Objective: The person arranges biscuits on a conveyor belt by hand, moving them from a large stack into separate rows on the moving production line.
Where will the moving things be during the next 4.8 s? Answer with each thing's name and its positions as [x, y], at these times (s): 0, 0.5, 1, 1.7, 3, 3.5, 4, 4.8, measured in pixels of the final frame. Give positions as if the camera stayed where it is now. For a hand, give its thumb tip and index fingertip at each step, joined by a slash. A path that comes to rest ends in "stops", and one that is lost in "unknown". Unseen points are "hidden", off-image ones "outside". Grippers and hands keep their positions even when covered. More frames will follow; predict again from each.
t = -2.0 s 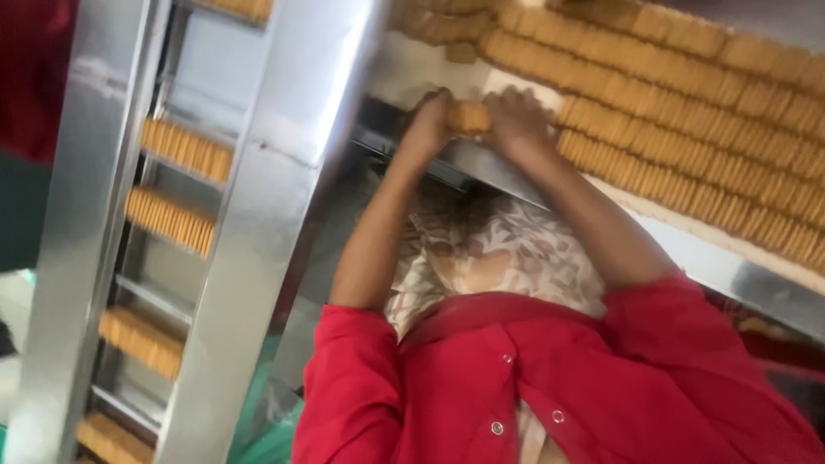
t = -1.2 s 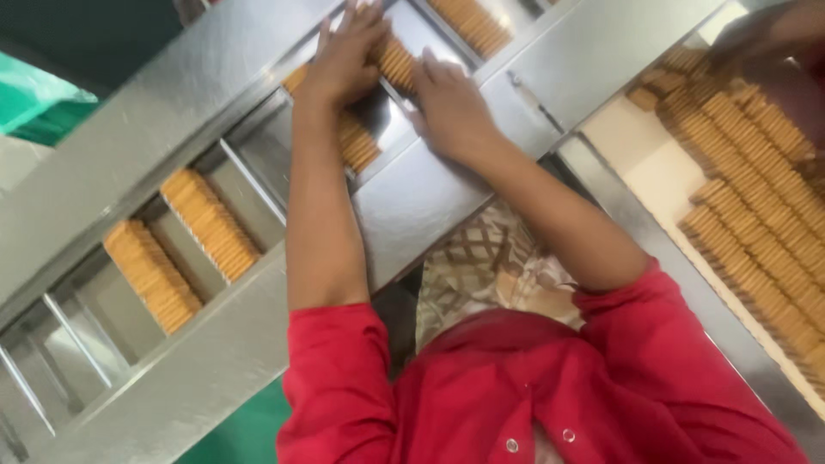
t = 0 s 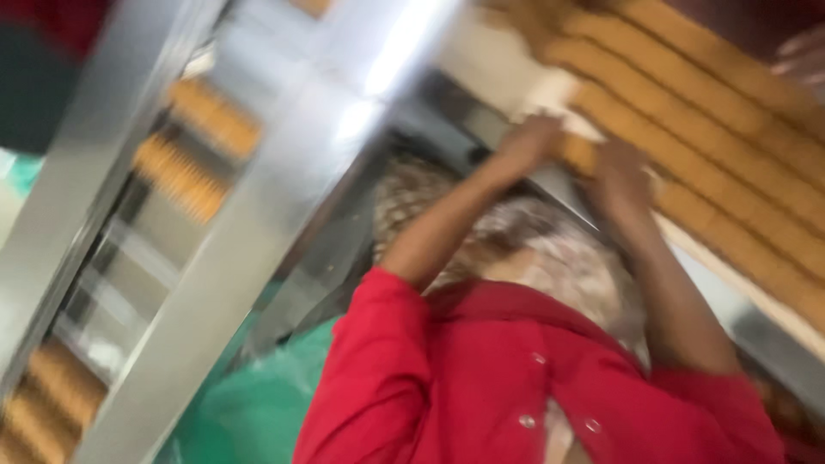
stack of golden biscuits: [577, 153] [163, 124] [156, 80] hidden hidden hidden hidden hidden
stack of golden biscuits: hidden hidden hidden [466, 126] [10, 212] hidden hidden hidden
stack of golden biscuits: hidden hidden hidden hidden hidden hidden [538, 220] [475, 166]
left hand: [553, 148]/[557, 126] [134, 111]/[110, 92] [128, 82]/[123, 70] [432, 122]/[436, 108] [20, 184]/outside [197, 278]/[193, 284] [425, 294]/[431, 271] [450, 176]/[453, 146]
right hand: [576, 183]/[594, 161] [180, 149]/[165, 94] [248, 199]/[231, 132] [502, 136]/[499, 120] [57, 264]/[20, 216] [280, 299]/[244, 271] [564, 278]/[593, 236] [477, 197]/[483, 151]

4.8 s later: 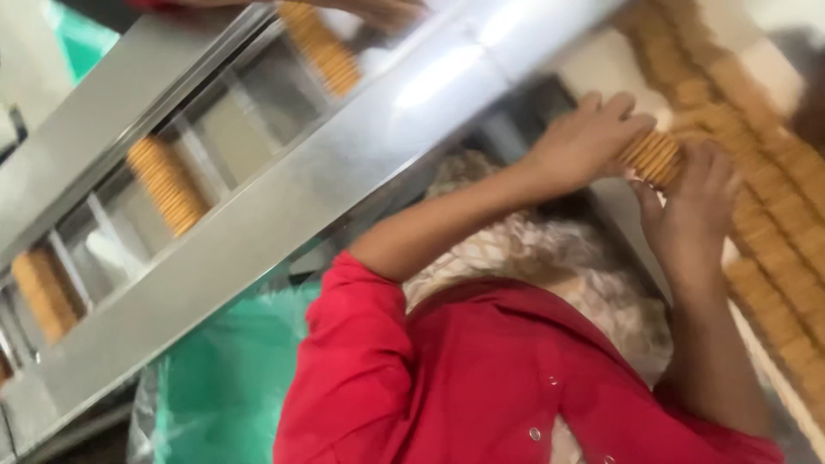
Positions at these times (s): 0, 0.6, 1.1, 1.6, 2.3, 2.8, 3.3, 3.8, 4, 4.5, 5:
stack of golden biscuits: [652, 156] [308, 0] hidden hidden hidden hidden hidden hidden hidden hidden hidden
stack of golden biscuits: hidden hidden hidden [583, 187] [385, 81] [304, 24] hidden hidden hidden hidden hidden
stack of golden biscuits: hidden hidden hidden hidden hidden hidden [601, 266] [604, 283] [599, 275] [386, 65] outside
left hand: [613, 158]/[631, 129] outside [527, 195]/[545, 171] [543, 187]/[577, 142] [379, 81]/[382, 56] [287, 38]/[292, 12] [454, 249]/[469, 238] [562, 260]/[587, 237] [572, 250]/[602, 233] [370, 37]/[358, 11] outside
right hand: [639, 187]/[681, 141] [322, 77]/[341, 16] [584, 224]/[639, 189] [612, 224]/[622, 196] [403, 126]/[399, 63] [293, 66]/[319, 12] [539, 300]/[552, 274] [609, 332]/[639, 302] [591, 311]/[621, 288] [399, 104]/[398, 68] [311, 23]/outside

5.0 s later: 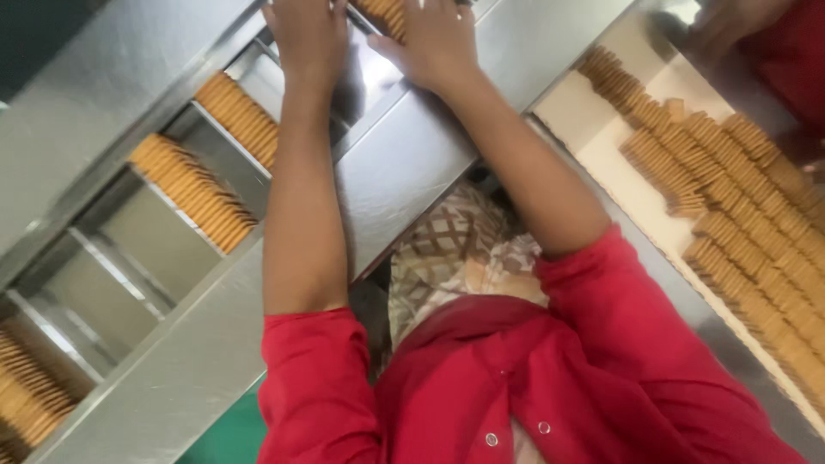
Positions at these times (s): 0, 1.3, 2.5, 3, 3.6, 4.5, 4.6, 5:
stack of golden biscuits: hidden hidden hidden [669, 250] [663, 225] [377, 61] [392, 58] hidden
left hand: [341, 5]/outside [583, 189]/[598, 176] unknown
right hand: [379, 48]/outside [619, 239]/[646, 198] [505, 190]/[525, 138] [697, 300]/[722, 276] [650, 246]/[688, 216] [382, 69]/[396, 60] [403, 63]/[423, 63] [550, 275]/[599, 231]

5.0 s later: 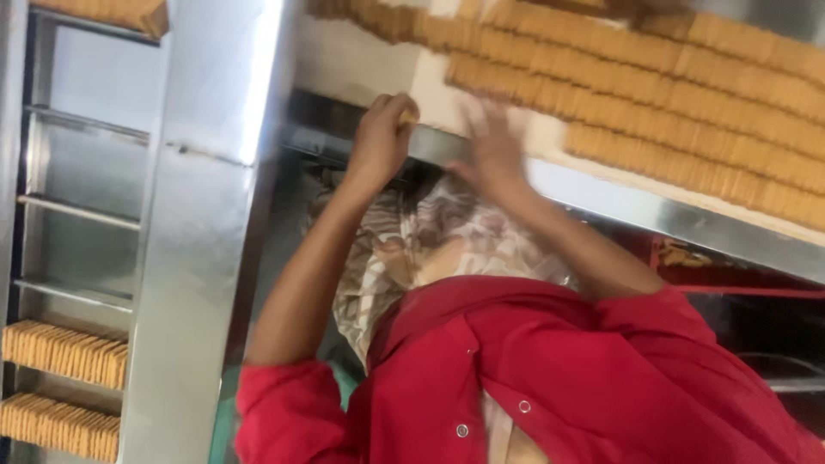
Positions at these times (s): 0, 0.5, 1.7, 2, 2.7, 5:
stack of golden biscuits: [496, 80] [476, 108] [84, 188] hidden hidden hidden
stack of golden biscuits: hidden hidden hidden [538, 138] [565, 151] hidden
left hand: [407, 122]/[413, 106] [428, 113]/[439, 71] [79, 164]/[57, 152] [346, 193]/[332, 133] [506, 147]/[510, 119] [150, 169]/[118, 156]
right hand: [447, 164]/[462, 95] [515, 134]/[521, 96] [157, 201]/[139, 178] [345, 224]/[336, 187] [584, 182]/[590, 143] unknown

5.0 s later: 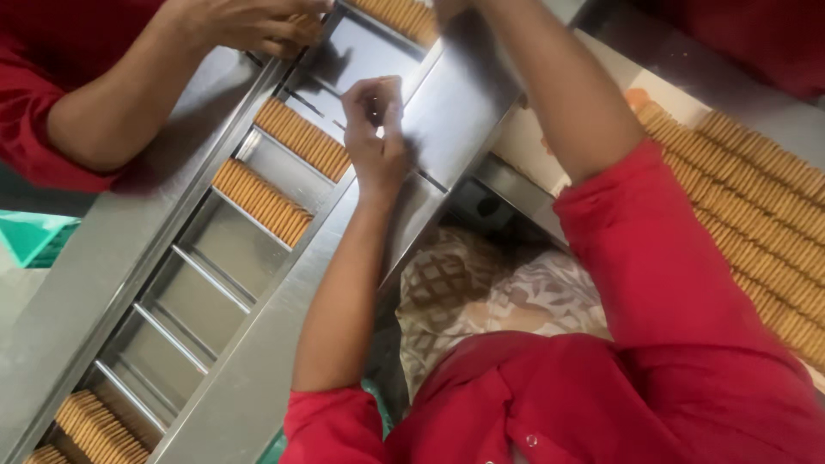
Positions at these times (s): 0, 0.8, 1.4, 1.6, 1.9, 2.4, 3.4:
stack of golden biscuits: hidden hidden [609, 198] [594, 199] [637, 203] [334, 67] hidden
left hand: [391, 106]/[373, 84] [397, 111]/[385, 92] [555, 173]/[570, 154] [539, 180]/[562, 157] [589, 202]/[610, 170] [305, 54]/[294, 38] [564, 254]/[581, 244]

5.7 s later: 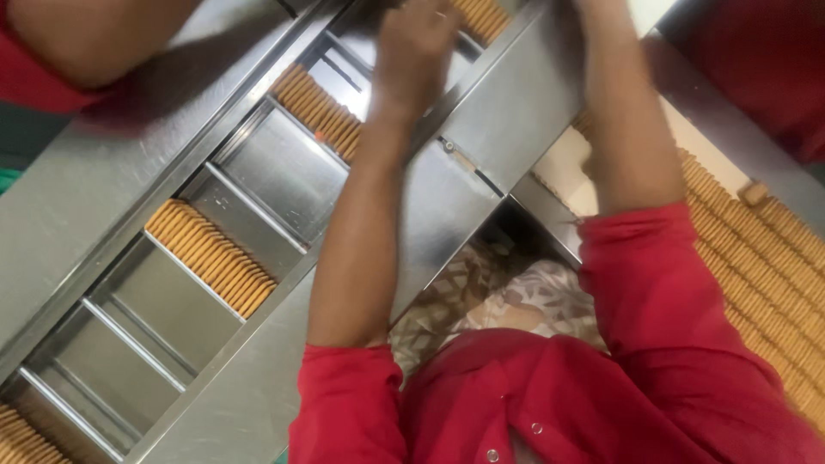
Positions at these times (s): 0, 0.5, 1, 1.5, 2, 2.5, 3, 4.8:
stack of golden biscuits: hidden hidden hidden [607, 212] [609, 215] [426, 61] hidden hidden
left hand: [449, 39]/[459, 31] [517, 122]/[525, 113] [531, 171]/[537, 160] [560, 202]/[579, 170] [604, 191]/[597, 175] [405, 41]/[372, 25] [515, 134]/[517, 126] [297, 92]/[302, 78]

